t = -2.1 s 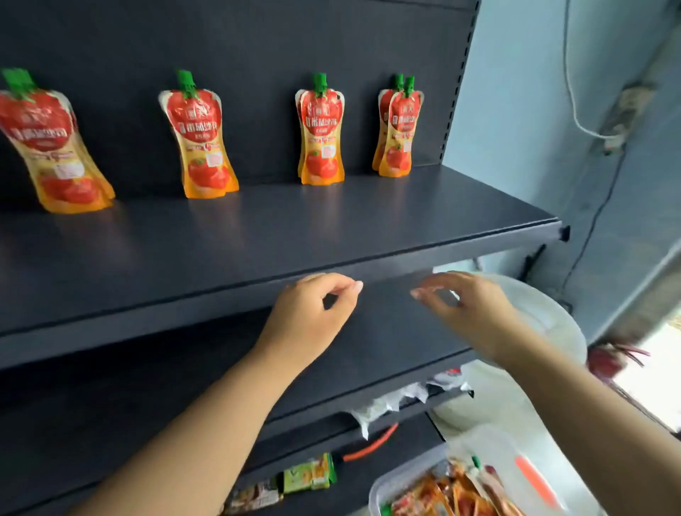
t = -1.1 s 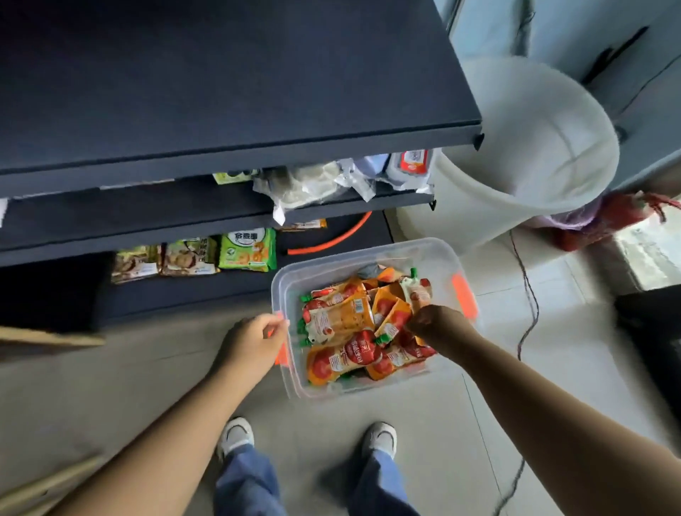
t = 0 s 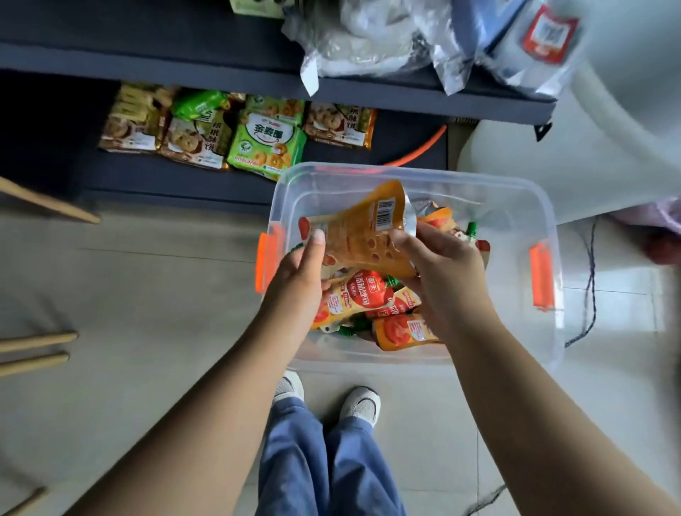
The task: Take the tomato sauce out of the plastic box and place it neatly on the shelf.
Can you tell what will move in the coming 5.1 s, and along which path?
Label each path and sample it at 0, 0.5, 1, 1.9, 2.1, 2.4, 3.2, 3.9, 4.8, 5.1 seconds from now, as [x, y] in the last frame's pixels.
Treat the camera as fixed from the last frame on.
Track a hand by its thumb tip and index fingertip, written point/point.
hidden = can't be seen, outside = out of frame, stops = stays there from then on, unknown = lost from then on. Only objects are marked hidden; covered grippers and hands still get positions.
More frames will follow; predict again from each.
red and orange tomato sauce pouch: [356, 234] [311, 301] [244, 329] [196, 297] outside hidden hidden hidden hidden hidden
red and orange tomato sauce pouch: [351, 296] [351, 296] [343, 296] [349, 255] [281, 141] hidden hidden hidden hidden hidden
left hand: [316, 226]/[334, 242] [317, 306]/[326, 295] [259, 322]/[260, 308] [218, 300]/[227, 269] outside/[37, 153] unknown
right hand: [389, 226]/[391, 214] [354, 320]/[349, 298] [362, 269]/[372, 285] [337, 265]/[341, 276] [302, 186]/[290, 176] unknown

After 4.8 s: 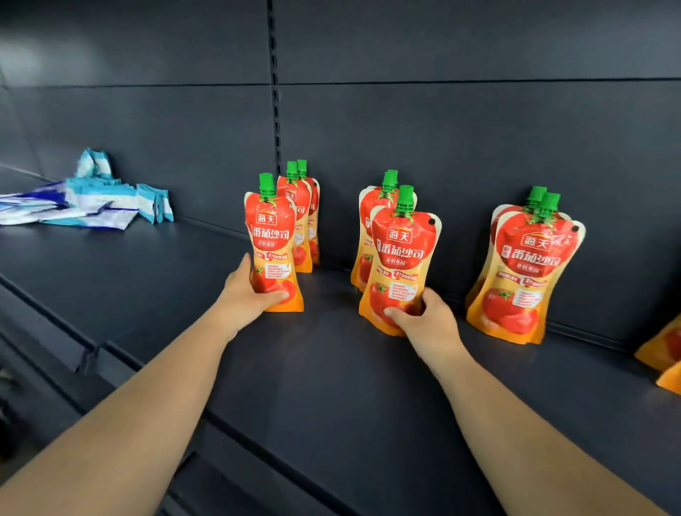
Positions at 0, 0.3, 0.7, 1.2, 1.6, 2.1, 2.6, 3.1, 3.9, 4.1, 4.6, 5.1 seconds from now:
red and orange tomato sauce pouch: [272, 250] [278, 242] [286, 239] [261, 230] [282, 224] [286, 225] [284, 224] [287, 234] hidden hidden hidden hidden
red and orange tomato sauce pouch: [398, 268] [384, 261] [379, 256] [375, 252] [371, 249] [367, 249] [368, 246] [371, 251] hidden hidden hidden hidden
left hand: [301, 288]/[261, 254] [304, 276]/[253, 258] [302, 267]/[248, 255] [289, 262]/[258, 246] [307, 258]/[279, 240] [307, 260]/[286, 238] [305, 259]/[279, 240] [330, 313]/[319, 296] unknown
right hand: [382, 304]/[402, 286] [372, 298]/[391, 279] [369, 294]/[386, 277] [365, 291]/[382, 276] [360, 289]/[378, 270] [359, 291]/[378, 266] [364, 289]/[380, 271] [394, 320]/[409, 296] unknown

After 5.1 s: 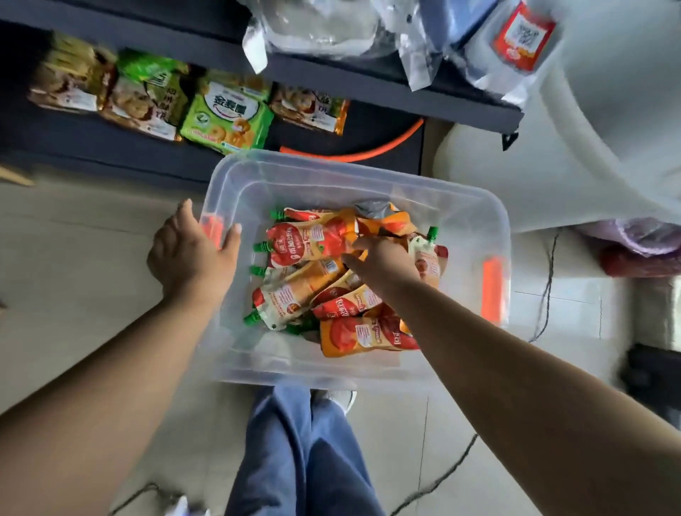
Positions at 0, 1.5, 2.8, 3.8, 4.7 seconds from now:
red and orange tomato sauce pouch: [312, 238] [408, 235] [524, 287] hidden hidden
red and orange tomato sauce pouch: [340, 285] [340, 285] [397, 252] hidden hidden
left hand: [232, 224]/[182, 200] [242, 224]/[212, 207] [375, 222]/[358, 221] unknown
right hand: [341, 249]/[349, 244] [412, 249]/[416, 266] [524, 291]/[531, 300] unknown

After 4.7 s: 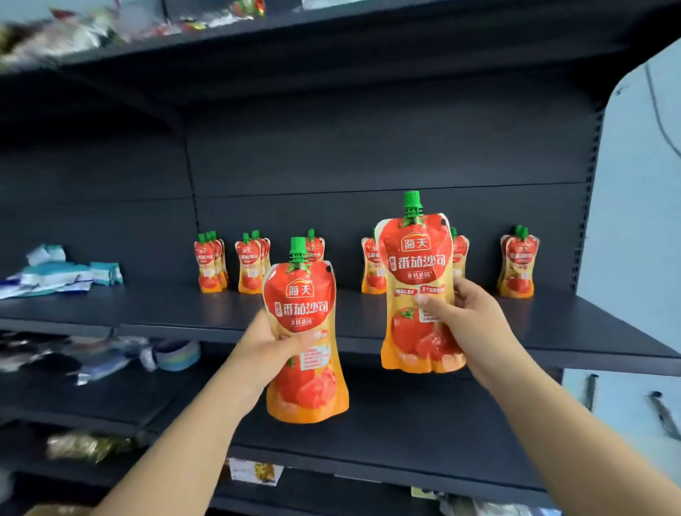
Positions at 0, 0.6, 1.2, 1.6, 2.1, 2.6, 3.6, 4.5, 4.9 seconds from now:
red and orange tomato sauce pouch: [419, 293] [379, 276] [372, 272] [375, 276] [377, 268] [376, 269] [369, 264] hidden hidden
red and orange tomato sauce pouch: [303, 340] [297, 285] [312, 274] [310, 276] [308, 264] [307, 265] [306, 262] hidden hidden
left hand: [325, 334]/[305, 305] [310, 283]/[296, 271] [324, 273]/[296, 257] [318, 296]/[303, 278] [315, 282]/[301, 270] [314, 283]/[304, 268] [306, 297]/[304, 290] outside outside
right hand: [411, 291]/[418, 279] [374, 276]/[384, 256] [368, 274]/[375, 256] [368, 292]/[381, 276] [372, 281]/[382, 270] [371, 283]/[382, 273] [371, 289]/[382, 279] outside outside

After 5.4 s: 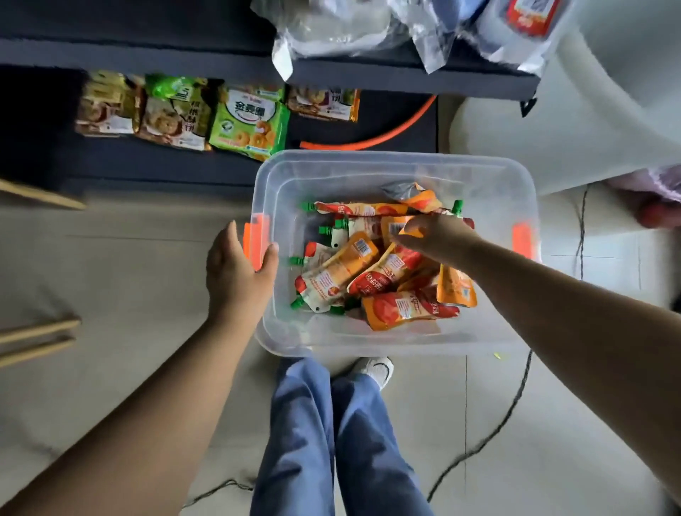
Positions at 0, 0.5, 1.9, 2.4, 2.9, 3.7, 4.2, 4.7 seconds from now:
red and orange tomato sauce pouch: [385, 270] [383, 276] [311, 249] [317, 249] [302, 256] hidden hidden hidden
red and orange tomato sauce pouch: [421, 277] [421, 277] [421, 277] [411, 237] [410, 251] [533, 24] hidden hidden
left hand: [269, 242]/[228, 218] [261, 245]/[246, 227] [323, 233]/[320, 234] [328, 233]/[323, 232] [309, 242]/[310, 239] [235, 90]/[178, 93] unknown
right hand: [389, 236]/[399, 234] [391, 263]/[389, 244] [417, 185]/[398, 194] [417, 243]/[408, 235] [389, 256]/[419, 258] outside unknown

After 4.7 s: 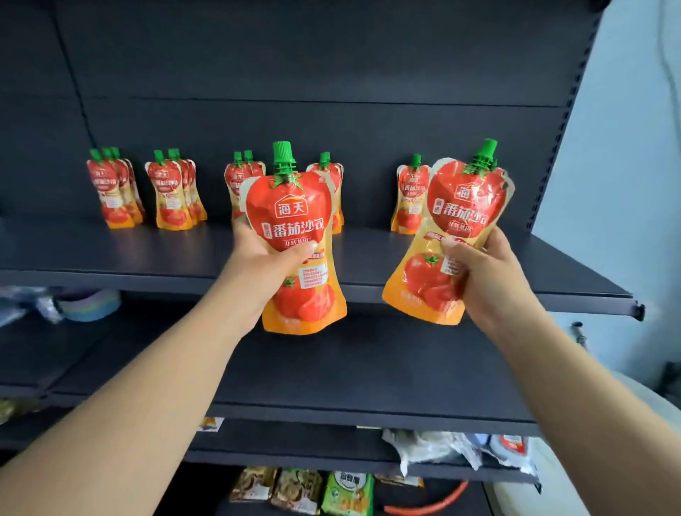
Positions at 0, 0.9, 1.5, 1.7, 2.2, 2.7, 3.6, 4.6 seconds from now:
red and orange tomato sauce pouch: [294, 251] [395, 211] [418, 198] [416, 194] [416, 195] [416, 197] [417, 208] hidden
red and orange tomato sauce pouch: [449, 240] [460, 216] [482, 202] [479, 200] [478, 198] [479, 200] [480, 209] hidden
left hand: [316, 238]/[276, 207] [402, 247]/[387, 221] [421, 229]/[410, 213] [418, 226]/[408, 213] [418, 225]/[406, 211] [418, 224]/[403, 208] [404, 355]/[410, 364] outside
right hand: [440, 239]/[448, 220] [445, 235]/[464, 228] [477, 220]/[492, 211] [475, 217]/[491, 213] [474, 213]/[494, 210] [470, 213]/[489, 216] [475, 366]/[479, 355] outside

